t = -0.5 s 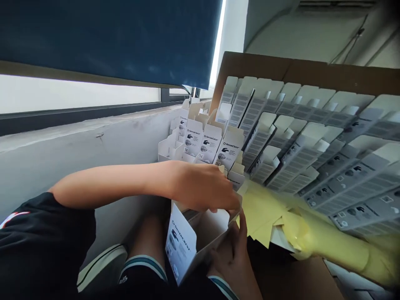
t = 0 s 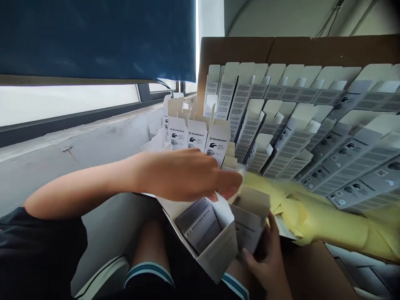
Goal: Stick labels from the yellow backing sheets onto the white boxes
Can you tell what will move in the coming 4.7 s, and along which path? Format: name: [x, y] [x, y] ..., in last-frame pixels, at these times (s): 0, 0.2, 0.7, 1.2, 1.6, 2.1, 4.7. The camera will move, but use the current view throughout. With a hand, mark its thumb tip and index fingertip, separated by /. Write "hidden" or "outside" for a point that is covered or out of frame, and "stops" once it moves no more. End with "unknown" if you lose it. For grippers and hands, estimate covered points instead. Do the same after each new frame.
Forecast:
white SilverCrest box: [203, 233] [175, 191] [131, 135] [130, 126] [138, 132] [147, 142] [148, 143]
white SilverCrest box: [250, 221] [255, 214] [231, 194] [231, 195] [230, 196] [229, 196] [236, 197]
left hand: [212, 188]/[224, 196] [179, 146]/[180, 147] [126, 96]/[127, 96] [130, 93]/[131, 89] [132, 103]/[138, 99] [152, 117]/[160, 119] [156, 178]/[160, 166]
right hand: [241, 242]/[264, 211] [249, 225]/[269, 203] [227, 204]/[241, 187] [226, 202]/[239, 187] [226, 202]/[239, 187] [224, 202]/[238, 186] [218, 200]/[228, 194]

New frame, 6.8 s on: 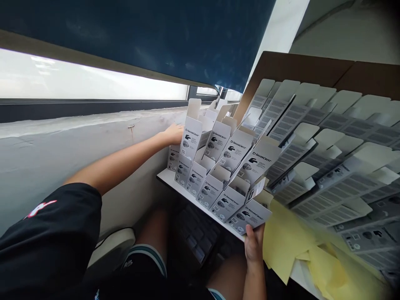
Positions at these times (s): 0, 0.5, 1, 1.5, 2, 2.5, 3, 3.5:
white SilverCrest box: [174, 157] [168, 161] [170, 161] [210, 145] [212, 140] [209, 137] [211, 147] [208, 150]
left hand: [187, 142]/[189, 140] [166, 152]/[166, 149] [165, 127]/[169, 134] [214, 116]/[219, 123] [210, 115]/[216, 116] [206, 114]/[212, 117] [216, 127]/[219, 130] [213, 133]/[220, 134]

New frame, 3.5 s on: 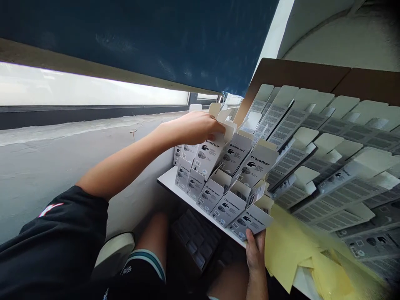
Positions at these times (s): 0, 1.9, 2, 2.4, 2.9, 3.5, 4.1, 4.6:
white SilverCrest box: hidden hidden hidden hidden hidden outside [235, 162] [232, 143]
white SilverCrest box: hidden hidden hidden hidden hidden [253, 275] [299, 290] [284, 282]
right hand: [248, 227]/[258, 216] [248, 228]/[255, 218] [248, 228]/[255, 218] [249, 228]/[260, 215] [266, 245]/[286, 241] [208, 298]/[224, 249] outside/[307, 286] outside/[294, 278]

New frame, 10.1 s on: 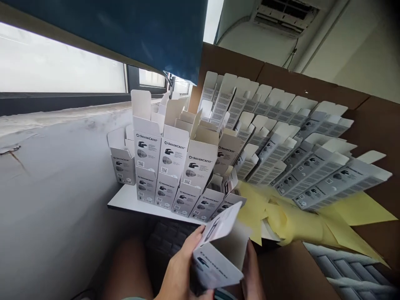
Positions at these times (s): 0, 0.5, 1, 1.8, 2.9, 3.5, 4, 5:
white SilverCrest box: [230, 205] [230, 205] [230, 205] [230, 205] [230, 205] [230, 205] [230, 205] [237, 209]
white SilverCrest box: [220, 254] [323, 191] [268, 162] [237, 166] [228, 171] stops
yellow backing sheet: [252, 212] [252, 212] [252, 212] [252, 212] [252, 212] [252, 212] [252, 212] [263, 220]
left hand: [212, 291]/[199, 236] [220, 254]/[218, 225] [222, 219]/[223, 191] [211, 217]/[213, 207] [204, 208]/[195, 192] [201, 233]/[194, 225] outside [241, 230]/[240, 221]
right hand: [213, 281]/[235, 239] [279, 209]/[299, 184] [246, 170]/[261, 148] [225, 175]/[237, 153] [219, 181]/[242, 148] [276, 198]/[285, 185] [244, 227]/[251, 221] [274, 236]/[269, 227]

